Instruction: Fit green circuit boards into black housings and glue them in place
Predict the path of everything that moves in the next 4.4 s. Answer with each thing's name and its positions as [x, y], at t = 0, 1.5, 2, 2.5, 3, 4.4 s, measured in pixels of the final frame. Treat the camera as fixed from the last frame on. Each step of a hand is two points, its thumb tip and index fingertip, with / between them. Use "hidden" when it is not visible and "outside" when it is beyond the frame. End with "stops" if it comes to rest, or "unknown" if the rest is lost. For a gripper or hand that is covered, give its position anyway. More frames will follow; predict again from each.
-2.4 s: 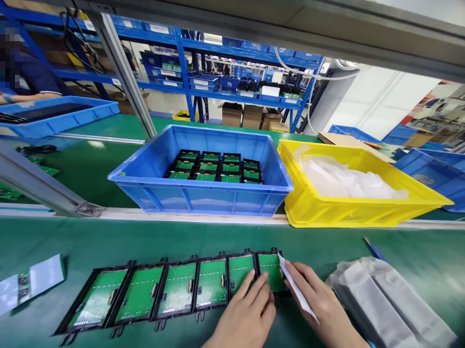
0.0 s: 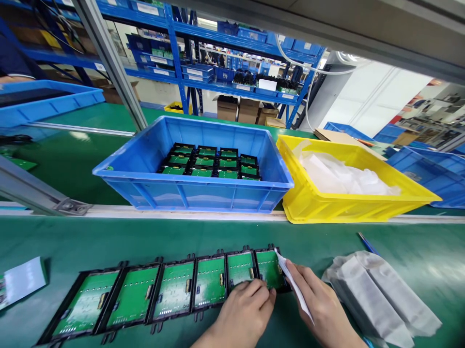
white glue tube: [294, 284] [307, 258] [289, 263] [285, 264] [284, 262] [282, 260]
left hand: [273, 299]/[275, 293] [261, 295]/[263, 244] [257, 293]/[264, 246] [256, 293]/[265, 246] [256, 292]/[267, 252] [258, 291]/[266, 253]
right hand: [301, 287]/[284, 262] [300, 255]/[289, 262] [281, 262]/[282, 276] [279, 261]/[286, 281] [278, 259]/[281, 275] [275, 254]/[271, 268]

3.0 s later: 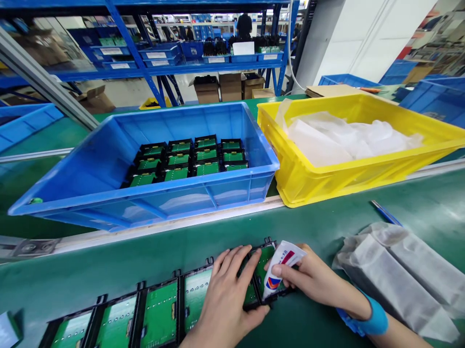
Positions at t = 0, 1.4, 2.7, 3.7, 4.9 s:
white glue tube: [280, 266] [277, 263] [278, 262] [281, 273] [265, 293]
left hand: [256, 300]/[261, 253] [258, 299]/[260, 253] [257, 299]/[260, 251] [256, 297]/[259, 251] [225, 322]/[216, 257]
right hand: [271, 266]/[279, 282] [266, 260]/[267, 273] [267, 256]/[274, 272] [272, 272]/[265, 274] [268, 290]/[247, 280]

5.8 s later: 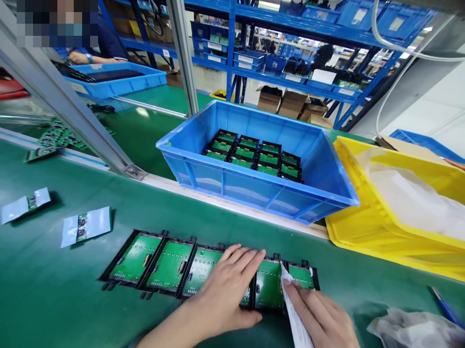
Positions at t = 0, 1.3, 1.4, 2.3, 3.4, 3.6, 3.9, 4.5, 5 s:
white glue tube: [293, 311] [287, 304] [287, 304] [325, 273] [281, 281] [283, 281] [282, 282] [285, 280] [284, 278]
left hand: [257, 318]/[269, 253] [256, 311]/[271, 252] [255, 310]/[270, 252] [258, 317]/[269, 253] [251, 310]/[269, 252] stops
right hand: [295, 339]/[290, 284] [293, 320]/[281, 286] [297, 312]/[280, 286] [310, 270]/[299, 266] [274, 279]/[274, 289] [275, 278]/[275, 289] [275, 280]/[271, 285] [278, 275]/[271, 282] [280, 273]/[275, 283]

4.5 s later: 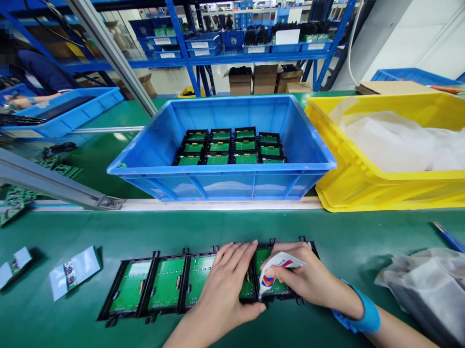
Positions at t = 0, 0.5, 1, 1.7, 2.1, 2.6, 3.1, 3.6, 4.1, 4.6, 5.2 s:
white glue tube: [276, 268] [275, 266] [275, 271] [308, 247] [285, 276] [250, 311] [250, 303] [254, 302] [256, 300] [250, 306] [251, 306]
left hand: [257, 304]/[259, 244] [257, 304]/[260, 244] [257, 301]/[260, 244] [248, 329]/[242, 240] [224, 313]/[226, 247] [229, 321]/[228, 253] [234, 321]/[226, 253] stops
right hand: [267, 266]/[265, 272] [267, 263]/[269, 273] [266, 270]/[262, 275] [303, 244]/[291, 241] [266, 271]/[261, 264] [261, 291]/[233, 281] [257, 288]/[233, 275] [259, 288]/[237, 276] [262, 287]/[237, 277] [259, 290]/[230, 283] [258, 292]/[232, 282]

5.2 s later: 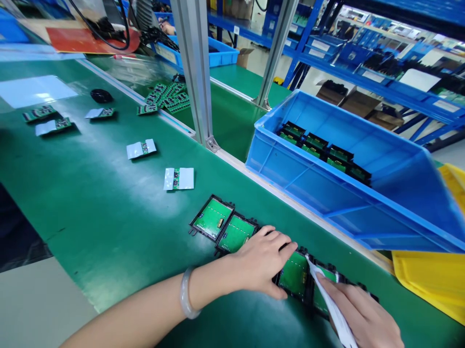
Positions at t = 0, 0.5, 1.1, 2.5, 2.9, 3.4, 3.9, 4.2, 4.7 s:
white glue tube: [332, 305] [335, 305] [350, 268] [312, 266] [312, 269] [313, 267] [315, 266] [317, 266] [354, 268]
left hand: [287, 301]/[298, 246] [289, 299]/[299, 246] [288, 301]/[299, 245] [275, 297]/[300, 245] [275, 296]/[302, 247] [277, 295]/[303, 247] [277, 294]/[302, 246] [278, 295]/[304, 247] [283, 310]/[309, 242]
right hand: [335, 299]/[320, 275] [330, 293]/[316, 274] [336, 262]/[331, 265] [300, 266]/[303, 274] [298, 266]/[301, 274] [299, 265]/[301, 272] [301, 262]/[302, 268] [303, 260]/[301, 267] [338, 263]/[332, 275]

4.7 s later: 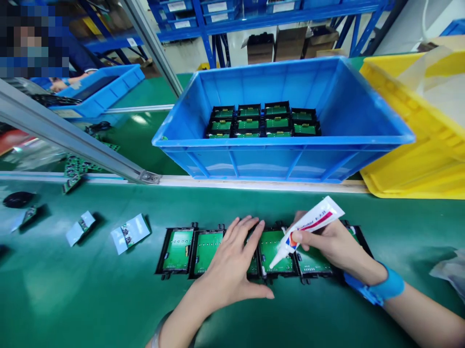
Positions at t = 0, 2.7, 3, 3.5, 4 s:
left hand: [274, 300]/[267, 223] [235, 288]/[222, 234] stops

